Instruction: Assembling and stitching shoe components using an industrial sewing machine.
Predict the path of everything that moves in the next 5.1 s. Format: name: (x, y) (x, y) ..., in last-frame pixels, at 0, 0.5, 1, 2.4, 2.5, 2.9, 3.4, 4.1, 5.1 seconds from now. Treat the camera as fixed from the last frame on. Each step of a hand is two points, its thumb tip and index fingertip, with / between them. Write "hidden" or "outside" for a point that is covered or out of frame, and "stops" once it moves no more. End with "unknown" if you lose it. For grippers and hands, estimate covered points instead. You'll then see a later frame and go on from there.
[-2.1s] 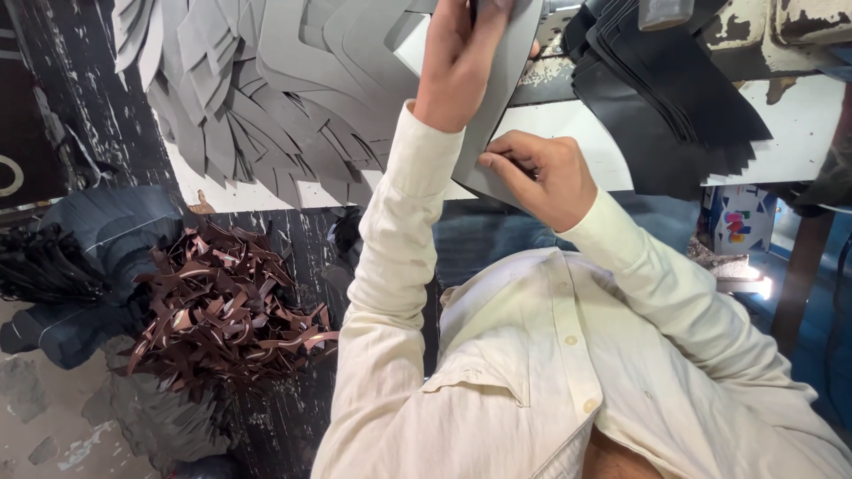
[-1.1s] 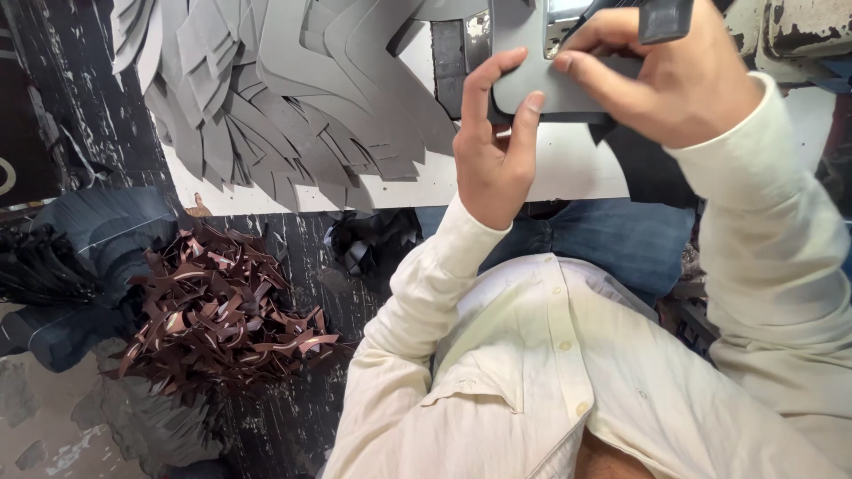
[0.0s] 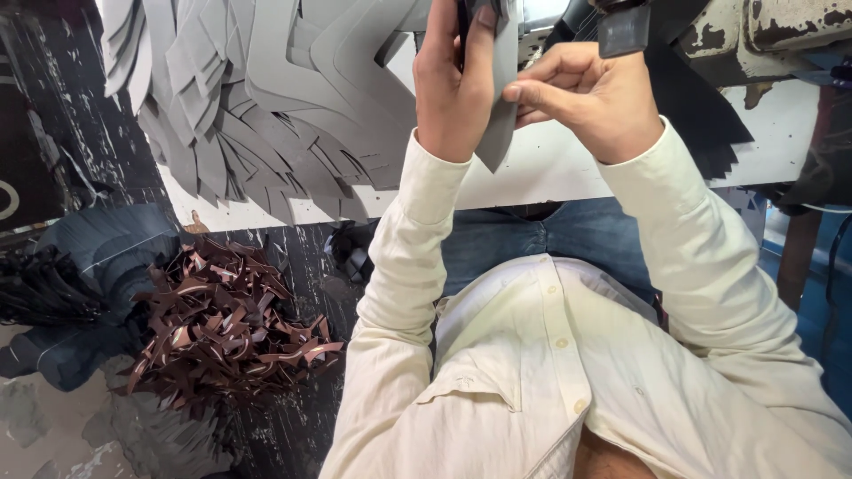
grey shoe panel with black backing: (501, 87) (485, 73) (517, 22) hidden hidden hidden hidden hidden hidden
grey shoe panel with black backing: hidden hidden hidden (463, 153) (467, 166) (494, 132) (477, 136) (483, 125) (544, 51)
left hand: (483, 18)/(483, 3) (480, 74)/(471, 15) (496, 8)/outside (432, 144)/(446, 115) (430, 125)/(458, 100) (480, 102)/(465, 47) (482, 60)/(484, 30) (502, 54)/(481, 15) (507, 53)/(481, 21)
right hand: (521, 86)/(521, 84) (516, 71)/(513, 73) (539, 42)/(531, 45) (507, 189)/(493, 181) (521, 212)/(503, 201) (497, 199)/(486, 190) (471, 192)/(470, 186) (499, 157)/(492, 148) (599, 44)/(591, 32)

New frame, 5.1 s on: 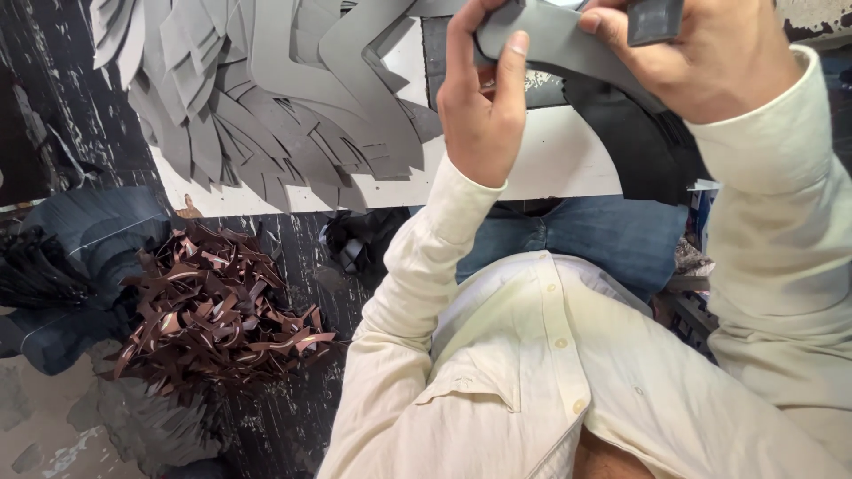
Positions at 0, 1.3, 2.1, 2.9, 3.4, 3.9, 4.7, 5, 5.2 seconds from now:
grey shoe panel with black backing: (556, 40) (497, 43) (481, 2) hidden hidden hidden hidden hidden hidden
grey L-shaped shoe lining: hidden hidden hidden (452, 102) (476, 150) (492, 148) (490, 109) stops
black leather shoe panel: hidden hidden (638, 55) (463, 125) (460, 188) (473, 224) (468, 22) (467, 40) (469, 25)
left hand: (517, 41)/(492, 6) (495, 53)/(490, 2) outside (416, 124)/(418, 110) (450, 100)/(473, 80) (471, 73)/(493, 45) (495, 3)/outside (510, 30)/outside (512, 15)/outside
right hand: (614, 33)/(606, 21) (528, 59)/(523, 62) (663, 43)/(691, 33) (487, 130)/(477, 123) (519, 192)/(506, 188) (527, 207)/(512, 200) (487, 169)/(485, 163) (496, 153)/(493, 146) (506, 140)/(503, 133)

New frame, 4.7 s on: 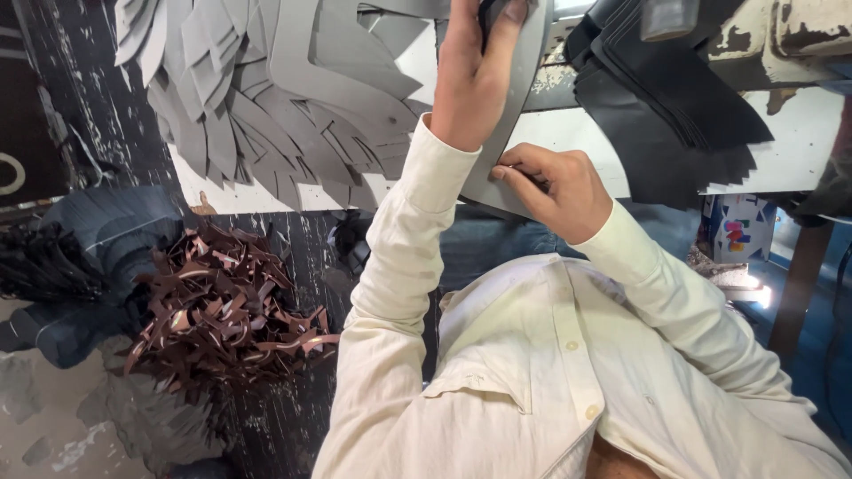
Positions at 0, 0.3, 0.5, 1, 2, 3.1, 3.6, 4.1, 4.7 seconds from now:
grey L-shaped shoe lining: (507, 113) (507, 108) (512, 109) (528, 72) (544, 75) (539, 12) hidden hidden hidden
black leather shoe panel: (490, 27) (489, 45) (492, 30) (515, 126) (525, 6) (503, 4) hidden hidden hidden
grey L-shaped shoe lining: hidden hidden hidden (304, 65) (304, 65) (304, 65) (304, 65) (342, 112) (513, 148)
black leather shoe panel: hidden hidden hidden hidden hidden hidden (659, 56) (631, 92) (504, 196)
left hand: (518, 9)/outside (532, 37)/outside (534, 22)/outside (538, 87)/(520, 44) (530, 9)/outside (528, 2)/outside outside/(465, 5) (345, 101)/(333, 87) (488, 99)/(522, 82)
right hand: (502, 172)/(500, 166) (512, 157)/(509, 150) (523, 145)/(520, 137) (564, 77)/(564, 67) (564, 77)/(560, 71) (559, 31)/(554, 32) (693, 64)/(722, 60) (650, 95)/(647, 100) (563, 201)/(547, 190)

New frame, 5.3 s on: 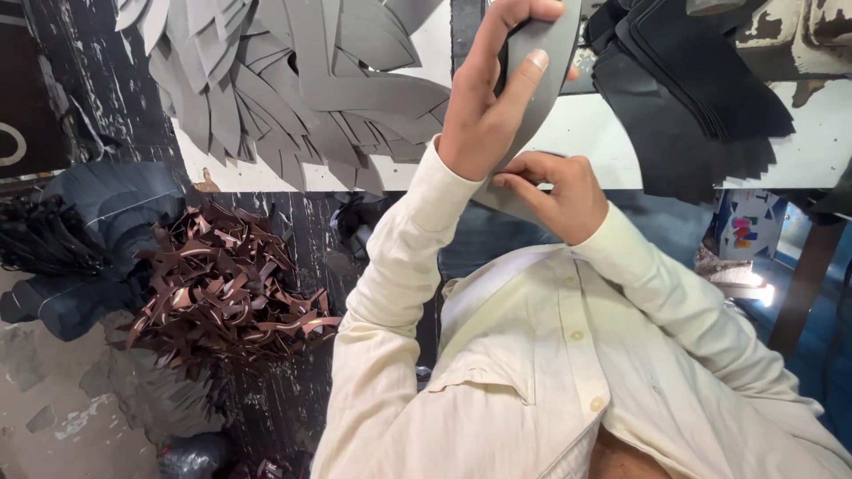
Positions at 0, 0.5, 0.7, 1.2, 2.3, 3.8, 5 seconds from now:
grey L-shaped shoe lining: (539, 100) (515, 101) (523, 47) (527, 103) (611, 48) (546, 8) hidden
black leather shoe panel: (503, 64) (494, 19) (496, 38) (503, 19) (598, 83) (505, 3) hidden
grey L-shaped shoe lining: (322, 87) (322, 87) (322, 87) (322, 87) (322, 87) (322, 87) (361, 89)
left hand: (536, 62)/(541, 18) (527, 16)/outside (553, 52)/outside (549, 16)/outside (557, 7)/outside (543, 2)/outside (353, 96)/(331, 70)
right hand: (506, 183)/(502, 175) (510, 159)/(506, 156) (514, 155)/(515, 148) (545, 126)/(544, 120) (635, 33)/(644, 26) (567, 20)/(570, 30) (802, 72)/(815, 59)

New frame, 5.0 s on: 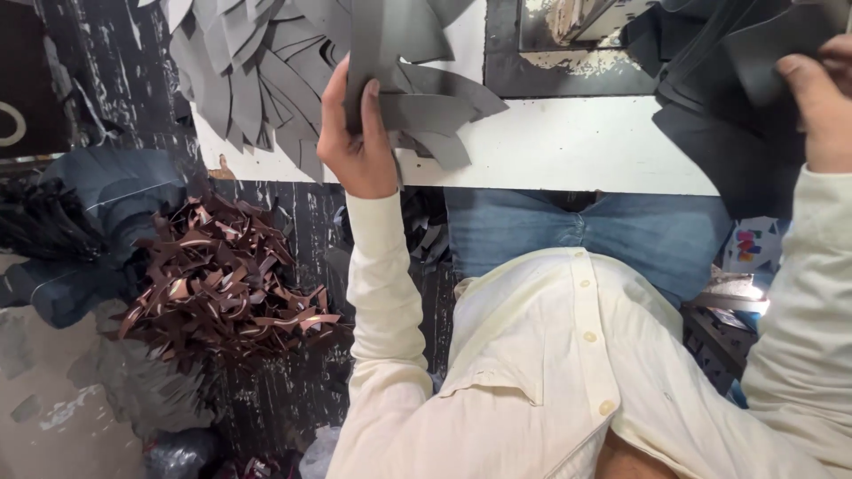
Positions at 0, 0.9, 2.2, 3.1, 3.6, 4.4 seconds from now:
grey L-shaped shoe lining: (383, 73) (543, 132) (533, 105) (576, 57) (642, 25) (574, 65)
black leather shoe panel: (772, 56) (520, 185) (512, 29) (596, 106) (625, 66) outside
left hand: (368, 84)/(347, 56) (509, 66)/(544, 42) (564, 22)/outside (570, 88)/(559, 36) (576, 15)/outside outside
right hand: (816, 78)/(829, 66) (579, 196)/(560, 183) (525, 143)/(525, 134) (613, 46)/(609, 41) (678, 13)/(683, 9) (589, 58)/(583, 53)

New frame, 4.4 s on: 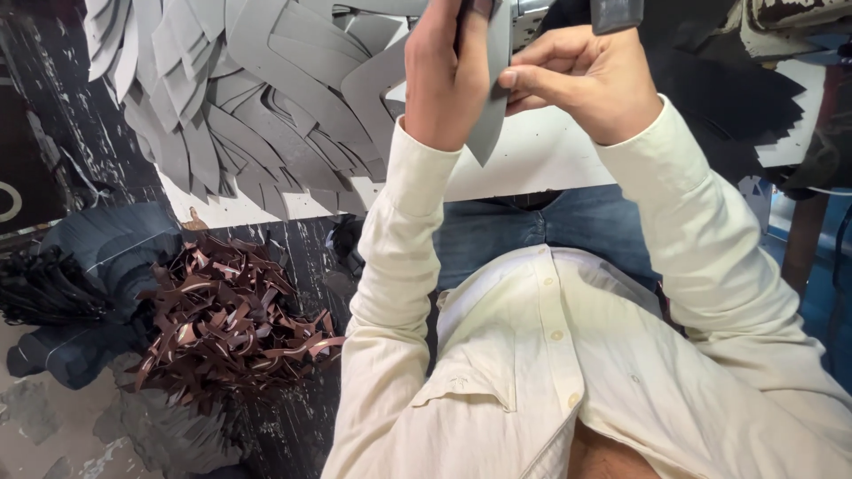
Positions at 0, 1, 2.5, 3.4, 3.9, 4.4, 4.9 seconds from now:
grey L-shaped shoe lining: (494, 87) (483, 45) hidden hidden hidden hidden hidden
black leather shoe panel: (477, 11) (493, 84) hidden hidden hidden hidden hidden
grey L-shaped shoe lining: (365, 87) (365, 87) (386, 83) (476, 159) (482, 132) (466, 133) (469, 137)
black leather shoe panel: hidden hidden (554, 92) (469, 209) (454, 71) (464, 213) (451, 75)
left hand: (479, 4)/outside (475, 50)/(465, 5) (381, 98)/(364, 75) (456, 96)/(478, 71) (485, 61)/(485, 28) (468, 28)/(486, 38) (497, 61)/(482, 34)
right hand: (515, 74)/(511, 70) (514, 51)/(512, 52) (563, 113)/(559, 110) (527, 215)/(512, 210) (476, 189)/(470, 182) (474, 179)/(472, 172) (483, 166)/(482, 161)

